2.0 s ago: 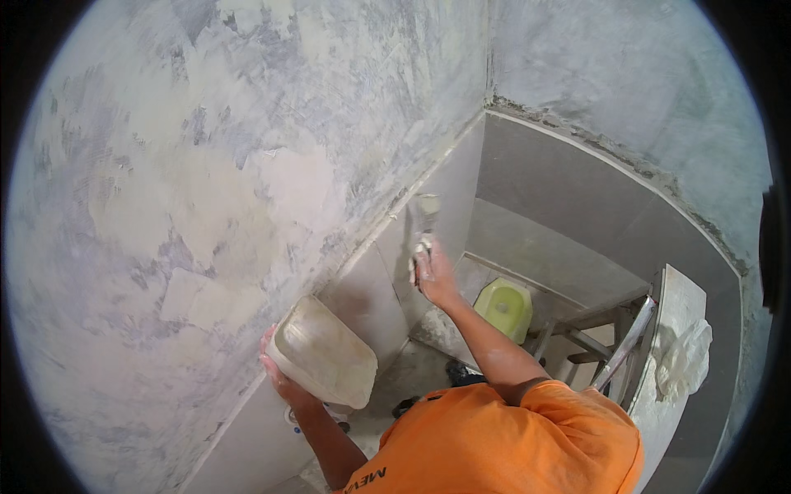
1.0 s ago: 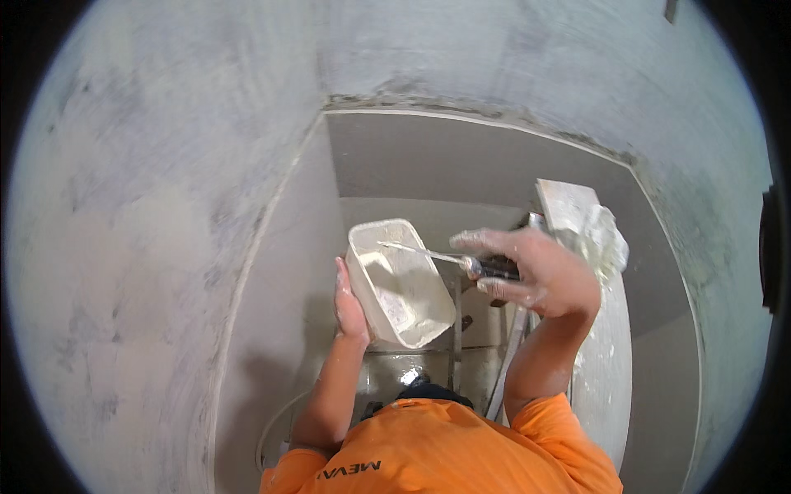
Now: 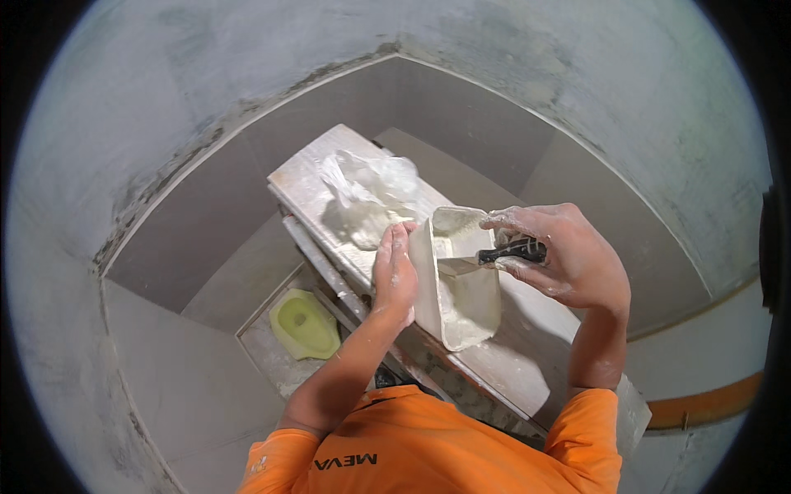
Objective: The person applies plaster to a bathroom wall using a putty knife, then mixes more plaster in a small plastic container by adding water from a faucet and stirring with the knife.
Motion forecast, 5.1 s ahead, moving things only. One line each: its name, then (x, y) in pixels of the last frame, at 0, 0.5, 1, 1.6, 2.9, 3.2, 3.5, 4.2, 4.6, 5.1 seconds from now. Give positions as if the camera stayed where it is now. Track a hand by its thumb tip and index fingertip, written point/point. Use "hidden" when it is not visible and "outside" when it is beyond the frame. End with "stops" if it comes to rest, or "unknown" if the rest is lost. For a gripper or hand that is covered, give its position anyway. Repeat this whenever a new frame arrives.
white rectangular plastic container: (459, 279) (475, 282) stops
putty knife with black and red handle: (482, 258) (522, 257) (512, 249) (513, 248) (437, 180) (438, 190) (453, 192) (437, 212) (446, 211) (437, 213)
white plastic bag of plaster powder: (368, 198) (368, 198) (372, 205) (378, 202) (379, 212) (382, 210) (386, 199) (398, 191) (389, 203) (390, 193)
left hand: (397, 229)/(418, 232) (444, 230)/(443, 208) (355, 211)/(333, 199) (406, 200)/(416, 192) (337, 262)/(334, 214) (365, 217)/(326, 217) (343, 222)/(338, 210) (391, 191)/(350, 170) (350, 189)/(354, 176) (357, 184)/(367, 178)
right hand: (512, 269)/(496, 226) (546, 262)/(540, 222) (545, 254)/(534, 215) (543, 251)/(541, 212) (455, 196)/(451, 173) (455, 204)/(457, 187) (461, 194)/(466, 191) (455, 224)/(459, 217) (468, 222)/(469, 212) (449, 228)/(462, 224)

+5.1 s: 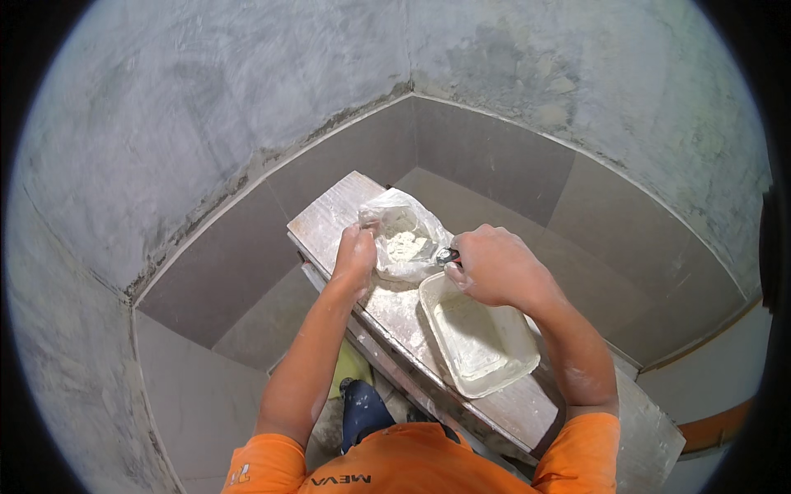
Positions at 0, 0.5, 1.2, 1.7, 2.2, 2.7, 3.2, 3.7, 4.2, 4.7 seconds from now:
putty knife with black and red handle: (444, 256) (442, 250) (459, 246) (530, 287) (517, 295) (519, 260) (456, 251) stops
left hand: (369, 231)/(379, 224) (369, 220)/(379, 219) (364, 238)/(347, 215) (432, 295)/(426, 274) (434, 279)/(437, 276) (360, 257)/(347, 247) (397, 237)/(360, 217) (378, 216)/(377, 213) (383, 199)/(394, 207) (368, 195)/(379, 200)
right hand: (456, 271)/(470, 265) (453, 265)/(466, 261) (486, 264)/(487, 247) (559, 302)/(556, 276) (556, 308)/(541, 297) (556, 294)/(548, 266) (476, 260)/(475, 249) (477, 264)/(482, 256) (465, 265)/(479, 263) (464, 267)/(477, 265)

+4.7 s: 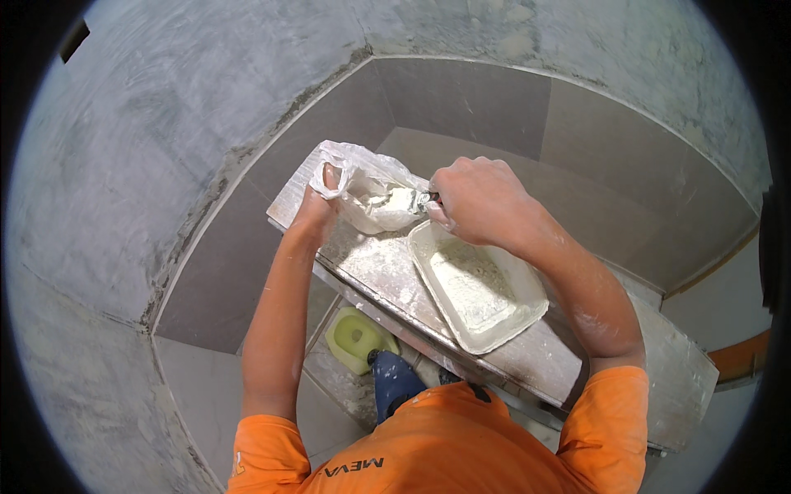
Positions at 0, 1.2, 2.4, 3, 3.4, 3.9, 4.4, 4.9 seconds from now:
left hand: (330, 162)/(346, 165) (359, 160)/(355, 153) (362, 151)/(364, 141) (364, 163)/(355, 152) (374, 166)/(356, 151) (362, 198)/(370, 188) (354, 175)/(362, 166) (340, 198)/(307, 166)
right hand: (438, 210)/(453, 206) (438, 216)/(453, 205) (435, 212)/(453, 205) (437, 214)/(452, 205) (433, 213)/(449, 205) (434, 222)/(455, 211) (439, 214)/(456, 204) (448, 197)/(460, 187)

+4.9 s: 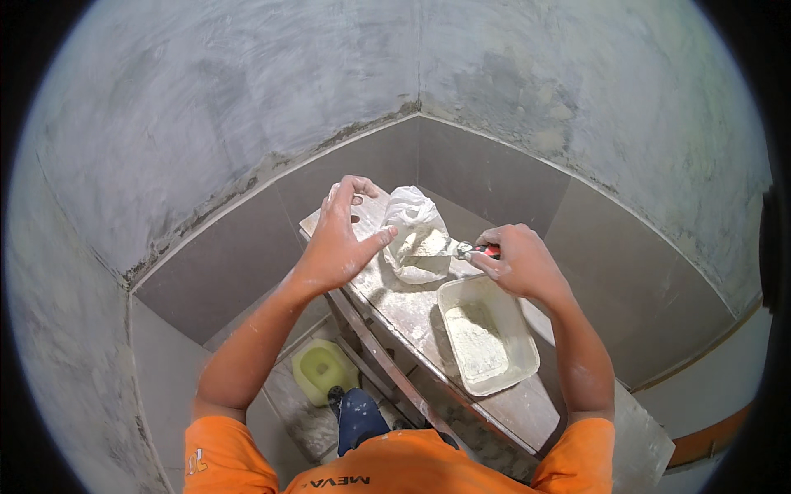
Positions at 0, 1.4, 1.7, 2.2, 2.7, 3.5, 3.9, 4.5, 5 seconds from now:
white rectangular plastic container: (487, 335) (487, 335) (487, 332) (483, 333) (414, 407) outside outside outside outside
putty knife with black and red handle: (459, 249) (526, 303) (529, 304) (517, 309) (447, 370) outside outside outside outside
left hand: (394, 233)/(372, 196) (449, 347)/(440, 299) (463, 383)/(435, 293) (465, 372)/(434, 291) (397, 432)/(358, 358) outside outside outside outside
right hand: (476, 258)/(484, 253) (561, 314)/(557, 294) (556, 315)/(553, 297) (538, 326)/(526, 309) (472, 390)/(457, 374) outside outside outside outside

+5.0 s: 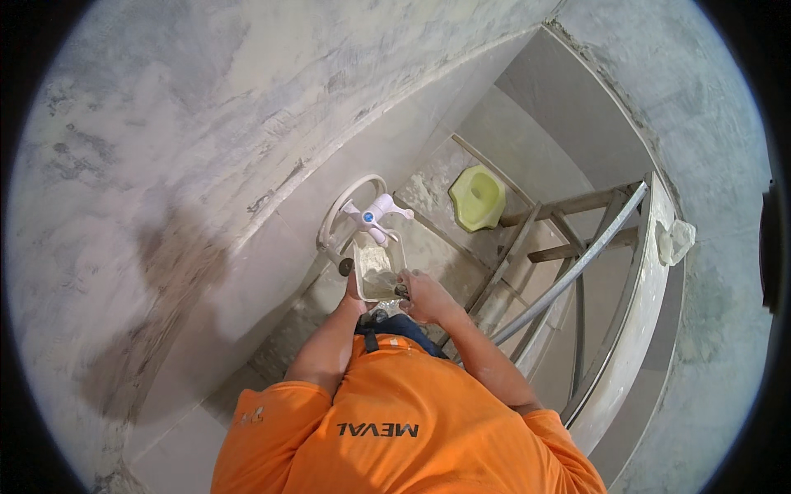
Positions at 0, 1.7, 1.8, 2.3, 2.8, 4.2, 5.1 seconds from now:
white rectangular plastic container: (379, 266) (403, 265) (403, 261) (407, 264) (400, 258) (373, 271) (378, 281)
putty knife with black and red handle: (395, 285) (421, 257) (416, 257) (410, 268) (408, 263) (377, 304) (379, 312)
left hand: (364, 258)/(384, 256) (382, 252)/(398, 252) (382, 253)/(398, 254) (385, 252)/(401, 254) (379, 250)/(393, 249) (353, 272)/(368, 268) (359, 280)/(375, 277)
right hand: (404, 304)/(404, 281) (420, 275)/(425, 260) (415, 275)/(419, 264) (413, 281)/(417, 281) (408, 277)/(411, 274) (404, 225)/(400, 216) (399, 225)/(396, 210)

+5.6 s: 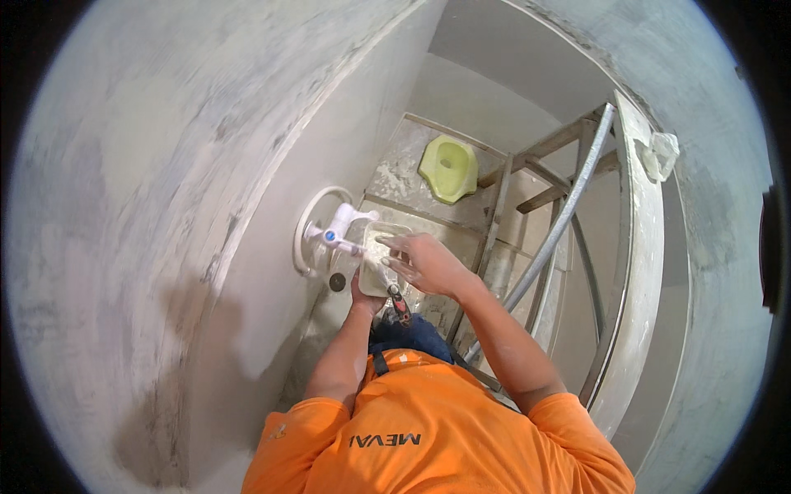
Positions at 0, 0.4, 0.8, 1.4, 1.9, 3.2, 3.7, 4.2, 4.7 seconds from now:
white rectangular plastic container: (379, 262) (437, 232) (455, 217) (427, 186) (420, 173) (430, 191) (434, 200) stops
putty knife with black and red handle: (393, 291) (438, 265) (470, 250) (489, 236) (487, 233) (450, 223) (448, 240) (452, 252) (457, 234)
left hand: (364, 262)/(377, 254) (409, 231)/(429, 225) (423, 215)/(447, 211) (392, 180)/(418, 175) (385, 171)/(408, 164) (398, 198)/(425, 192) stops
right hand: (392, 264)/(391, 252) (444, 296)/(471, 259) (470, 274)/(488, 252) (498, 267)/(497, 246) (494, 261)/(497, 241) (457, 236)/(457, 240) (458, 250)/(452, 252) (462, 266)/(459, 261) (464, 255)/(468, 254)

